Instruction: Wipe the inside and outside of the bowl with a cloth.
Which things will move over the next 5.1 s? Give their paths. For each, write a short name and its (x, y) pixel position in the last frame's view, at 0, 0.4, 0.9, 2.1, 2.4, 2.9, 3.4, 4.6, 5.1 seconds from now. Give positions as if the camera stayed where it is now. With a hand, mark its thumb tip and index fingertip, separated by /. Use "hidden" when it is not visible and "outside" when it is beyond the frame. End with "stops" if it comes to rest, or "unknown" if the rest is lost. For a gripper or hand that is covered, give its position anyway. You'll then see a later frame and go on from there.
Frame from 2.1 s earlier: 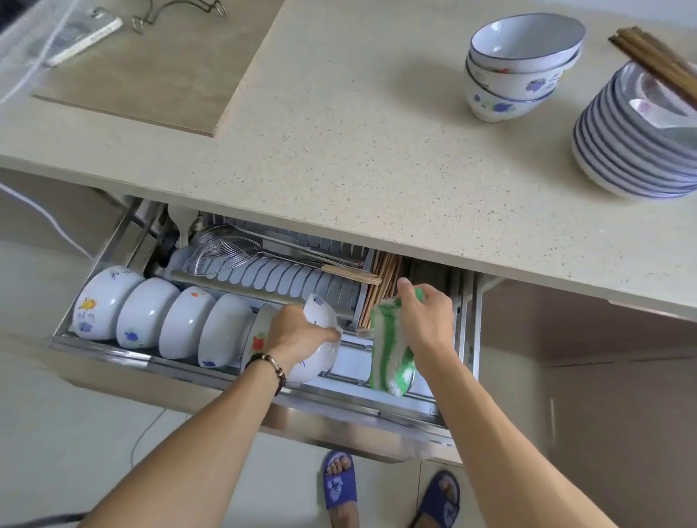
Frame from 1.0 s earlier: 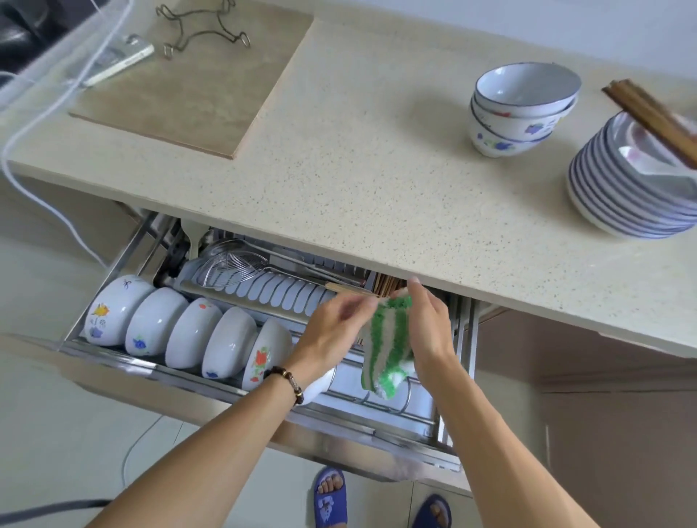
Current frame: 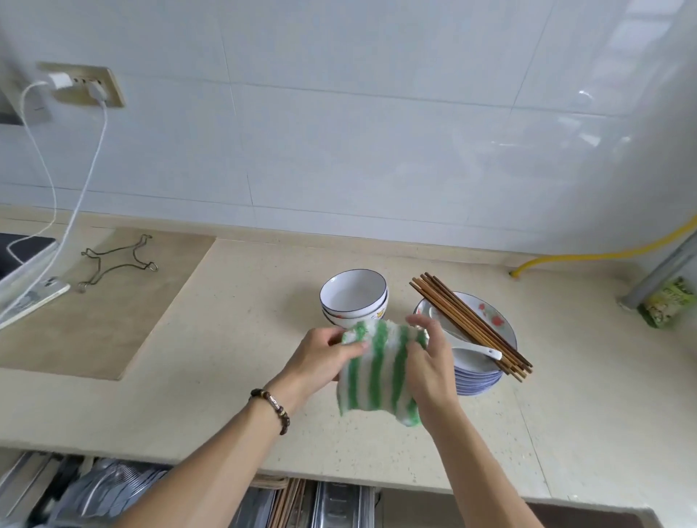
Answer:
green and white striped cloth: (379, 368) (371, 346) (364, 341) (636, 474) outside outside outside outside outside
blue-rimmed bowl with red flowers: (354, 294) (352, 292) (354, 294) (615, 371) outside outside outside outside outside
left hand: (368, 341)/(365, 347) (329, 299)/(321, 286) (331, 306)/(328, 293) (600, 341)/(598, 351) outside outside outside outside outside
right hand: (414, 348)/(400, 327) (371, 288)/(381, 310) (372, 299)/(384, 295) (679, 424)/(653, 421) outside outside outside outside outside

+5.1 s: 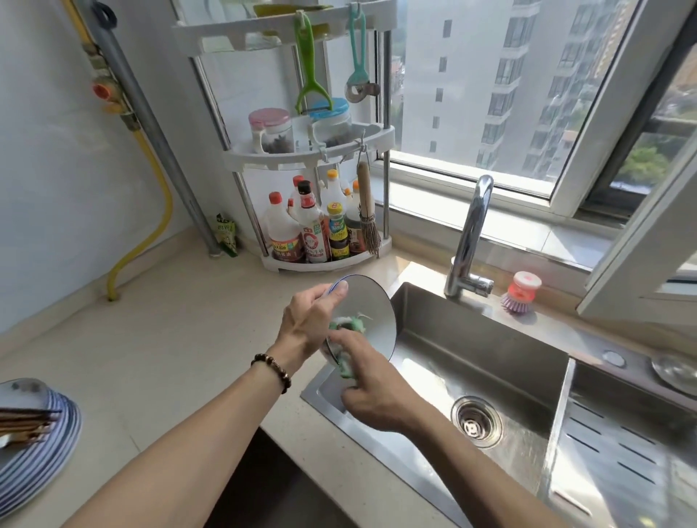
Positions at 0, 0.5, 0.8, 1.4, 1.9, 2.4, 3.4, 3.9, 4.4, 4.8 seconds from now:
green and white striped cloth: (347, 342) (358, 345) (361, 323) (362, 310) (359, 308) (325, 326) (376, 323) (377, 307) (367, 314) (374, 302)
blue-rimmed bowl with red flowers: (358, 317) (364, 328) (368, 319) (361, 287) (350, 295) (334, 304) (366, 317) (374, 298) (379, 293) (382, 280)
left hand: (345, 279)/(350, 301) (356, 281)/(345, 316) (357, 277)/(347, 310) (341, 271)/(339, 269) (333, 280)/(335, 276) (318, 282)/(308, 306) (369, 285)/(360, 296) (353, 288)/(348, 297) (357, 278)/(355, 291) (377, 276)/(367, 275)
right hand: (350, 383)/(318, 332) (381, 385)/(337, 340) (362, 382)/(329, 343) (362, 352)/(347, 340) (371, 352)/(324, 314) (331, 383)/(290, 326) (387, 358)/(362, 346) (392, 362)/(358, 323) (360, 378)/(342, 330) (372, 334)/(370, 314)

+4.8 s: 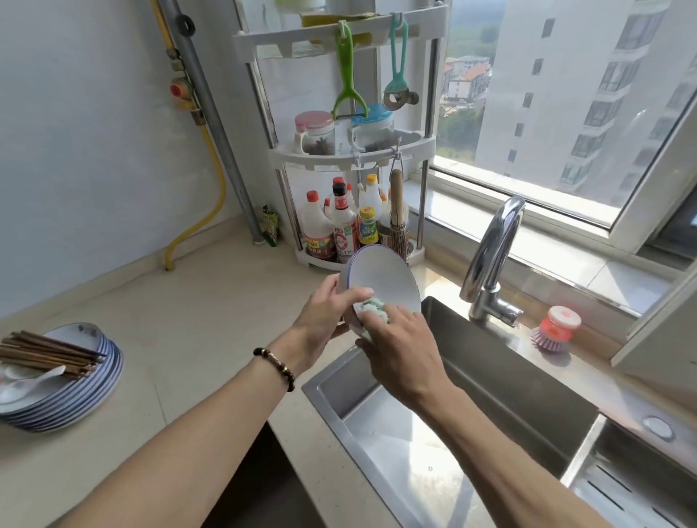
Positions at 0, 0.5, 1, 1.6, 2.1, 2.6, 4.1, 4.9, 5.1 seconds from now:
green and white striped cloth: (370, 312) (364, 325) (373, 317) (371, 293) (350, 343) (388, 338) (396, 344) (423, 360) (416, 340)
blue-rimmed bowl with red flowers: (380, 292) (372, 301) (362, 317) (360, 320) (357, 324) (381, 322) (365, 343) (381, 340) (367, 349)
left hand: (372, 286)/(368, 285) (355, 285)/(360, 285) (351, 282)/(353, 292) (349, 280)/(362, 294) (345, 289)/(345, 302) (368, 373)/(371, 324) (381, 355)/(374, 351) (388, 357)/(386, 342) (386, 365)/(385, 338)
right hand: (364, 343)/(363, 323) (362, 377)/(330, 323) (388, 368)/(360, 345) (407, 357)/(352, 313) (358, 393)/(331, 353) (398, 368)/(385, 361) (387, 290)/(369, 286) (407, 290)/(383, 304) (394, 282)/(398, 310)

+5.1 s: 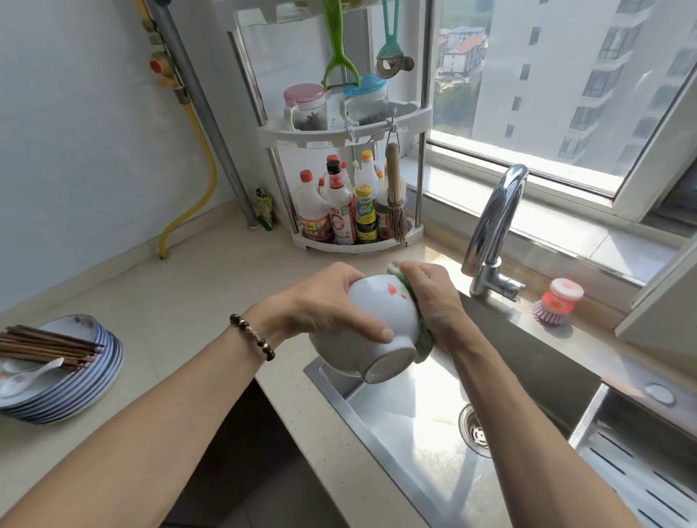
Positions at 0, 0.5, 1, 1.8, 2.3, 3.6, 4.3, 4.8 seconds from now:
green and white striped cloth: (418, 316) (398, 292) (372, 257) (374, 255) (397, 284) (382, 254) (411, 339) (383, 288)
blue-rimmed bowl with red flowers: (368, 327) (373, 295) (355, 297) (359, 301) (372, 287) (358, 279) (374, 299) (367, 297)
left hand: (388, 342)/(386, 315) (390, 313)/(383, 294) (378, 316)/(371, 301) (383, 316)/(376, 291) (391, 311)/(380, 281) (382, 313)/(374, 281) (382, 329)/(384, 279) (382, 324)/(378, 299)
right hand: (394, 258)/(399, 286) (391, 246)/(373, 249) (366, 269)/(355, 243) (364, 256)/(354, 253) (395, 238)/(377, 235) (366, 251)/(363, 225) (400, 245)/(381, 262) (379, 254)/(367, 252)

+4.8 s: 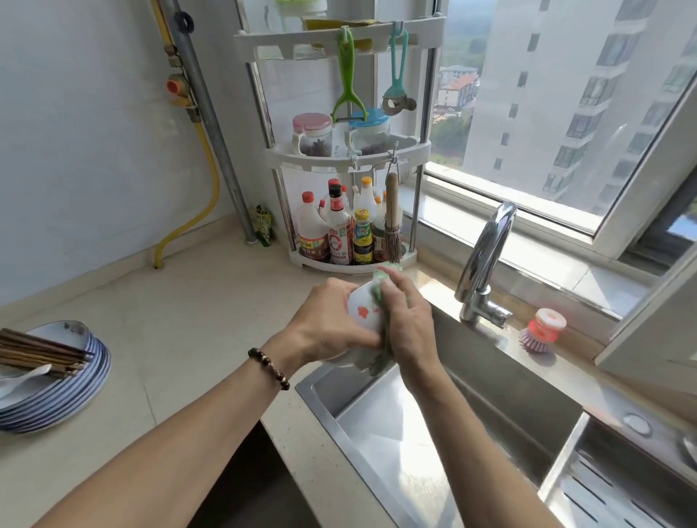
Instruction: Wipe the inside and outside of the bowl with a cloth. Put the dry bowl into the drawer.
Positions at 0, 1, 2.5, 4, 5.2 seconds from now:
green and white striped cloth: (381, 310) (417, 331) (347, 307) outside outside
blue-rimmed bowl with red flowers: (366, 318) (369, 327) (301, 287) outside outside
left hand: (380, 345)/(377, 321) (380, 357)/(379, 327) (343, 276)/(317, 272) outside outside
right hand: (379, 278)/(367, 275) (396, 270)/(381, 288) (360, 260)/(344, 244) outside outside

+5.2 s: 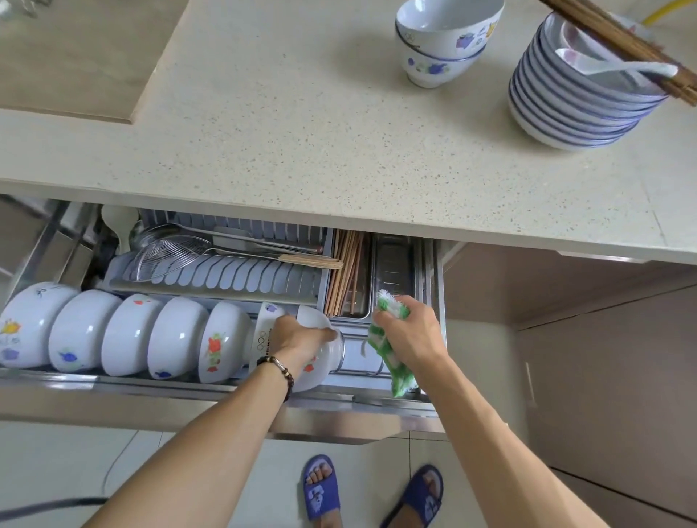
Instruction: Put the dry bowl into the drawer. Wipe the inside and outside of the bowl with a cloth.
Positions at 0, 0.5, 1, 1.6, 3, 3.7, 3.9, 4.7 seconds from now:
green and white striped cloth: (390, 343) (381, 347) (415, 288) (491, 88) (663, 84) outside outside outside
blue-rimmed bowl with red flowers: (314, 348) (318, 348) (320, 366) hidden hidden hidden hidden hidden
white bowl with blue and yellow pattern: (449, 24) (449, 24) (449, 24) (449, 24) (559, 15) outside outside outside
left hand: (339, 329)/(310, 328) (332, 336)/(315, 337) (366, 279)/(346, 250) (439, 67)/(409, 21) outside outside outside outside
right hand: (379, 311)/(382, 317) (370, 313)/(372, 316) (407, 244)/(409, 262) outside/(493, 52) (674, 1)/(659, 23) outside outside outside

